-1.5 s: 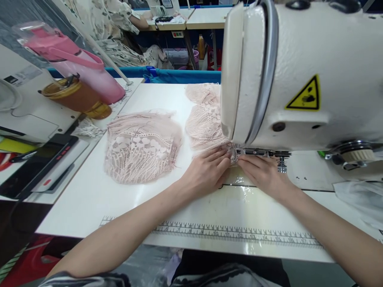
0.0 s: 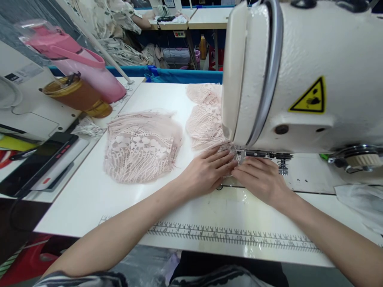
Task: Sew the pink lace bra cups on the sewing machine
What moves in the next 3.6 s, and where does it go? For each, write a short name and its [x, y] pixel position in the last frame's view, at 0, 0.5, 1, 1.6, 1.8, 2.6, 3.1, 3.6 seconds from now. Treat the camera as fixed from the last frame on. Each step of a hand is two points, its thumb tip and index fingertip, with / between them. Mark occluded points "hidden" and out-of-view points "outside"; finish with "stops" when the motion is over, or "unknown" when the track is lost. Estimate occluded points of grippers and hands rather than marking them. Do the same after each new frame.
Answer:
right hand: [241, 173]/[233, 175] [244, 171]/[237, 174] [245, 167]/[242, 170] [247, 162]/[243, 162] [248, 166]/[241, 163] [242, 171]/[236, 162] [240, 173]/[237, 160] [242, 172]/[238, 160]

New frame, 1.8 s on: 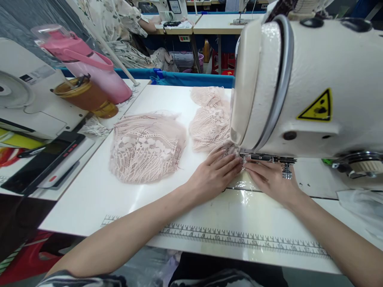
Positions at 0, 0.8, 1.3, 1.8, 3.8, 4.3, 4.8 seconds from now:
pink lace bra cup: [147, 151] [147, 151] [147, 151] [147, 151] [196, 169] [219, 198] [217, 178]
left hand: [233, 175]/[244, 166] [230, 172]/[237, 163] [232, 173]/[236, 162] [237, 177]/[239, 163] [200, 189]/[204, 190] [242, 203]/[245, 193] [238, 179]/[243, 164]
right hand: [251, 169]/[244, 166] [245, 174]/[239, 165] stops

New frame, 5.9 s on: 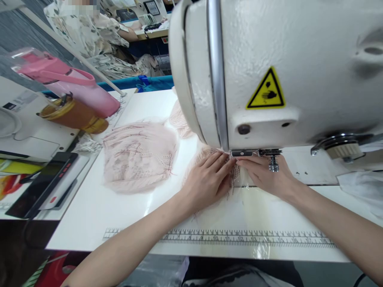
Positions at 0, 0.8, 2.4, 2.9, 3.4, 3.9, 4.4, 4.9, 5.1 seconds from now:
pink lace bra cup: [209, 177] [211, 177] [211, 166] [212, 164] [210, 162] stops
left hand: [229, 176]/[236, 161] [230, 176]/[236, 160] [219, 174]/[234, 162] [221, 175]/[234, 163] [218, 173]/[232, 162] [215, 171]/[232, 160] [224, 177]/[230, 160] [227, 177]/[231, 160] [229, 176]/[232, 159]

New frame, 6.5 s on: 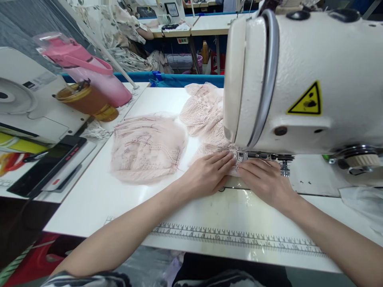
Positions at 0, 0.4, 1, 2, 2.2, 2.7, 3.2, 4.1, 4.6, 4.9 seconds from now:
pink lace bra cup: [218, 157] [219, 157] [219, 156] [217, 156] [218, 156] [223, 163] stops
left hand: [229, 174]/[235, 162] [232, 176]/[236, 162] [236, 177]/[239, 162] [230, 168]/[233, 166] [228, 168]/[234, 161] [230, 177]/[224, 181] [232, 182]/[233, 176] [232, 187]/[241, 166] [232, 185]/[242, 163] [233, 183]/[242, 162]

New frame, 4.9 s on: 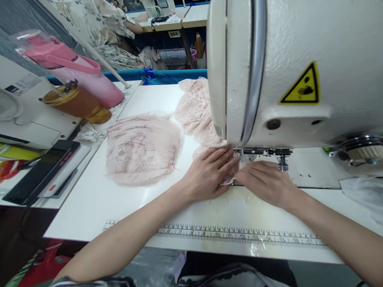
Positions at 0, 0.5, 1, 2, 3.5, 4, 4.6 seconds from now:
pink lace bra cup: [218, 161] [219, 161] [217, 157] [215, 153] [214, 153] [214, 150] [214, 149]
left hand: [232, 181]/[240, 159] [231, 179]/[241, 160] [233, 177]/[241, 169] [225, 168]/[229, 162] [233, 175]/[237, 162] [233, 173]/[236, 157] [232, 172]/[234, 154]
right hand: [250, 174]/[242, 179] [251, 167]/[246, 170] [251, 167]/[245, 169] [244, 169]/[237, 172] [246, 162]/[243, 159] [243, 170]/[240, 163] [242, 169]/[238, 159]

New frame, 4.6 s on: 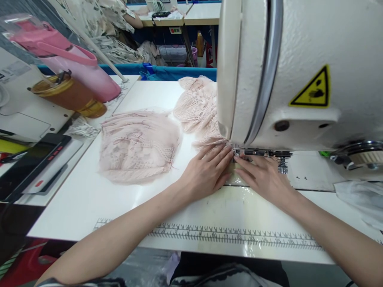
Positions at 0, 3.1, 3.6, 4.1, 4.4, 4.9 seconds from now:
pink lace bra cup: [214, 148] [218, 137] stops
pink lace bra cup: [139, 147] [140, 150] outside [191, 221] [217, 196] [221, 197]
left hand: [231, 173]/[233, 154] [126, 181]/[150, 164] unknown

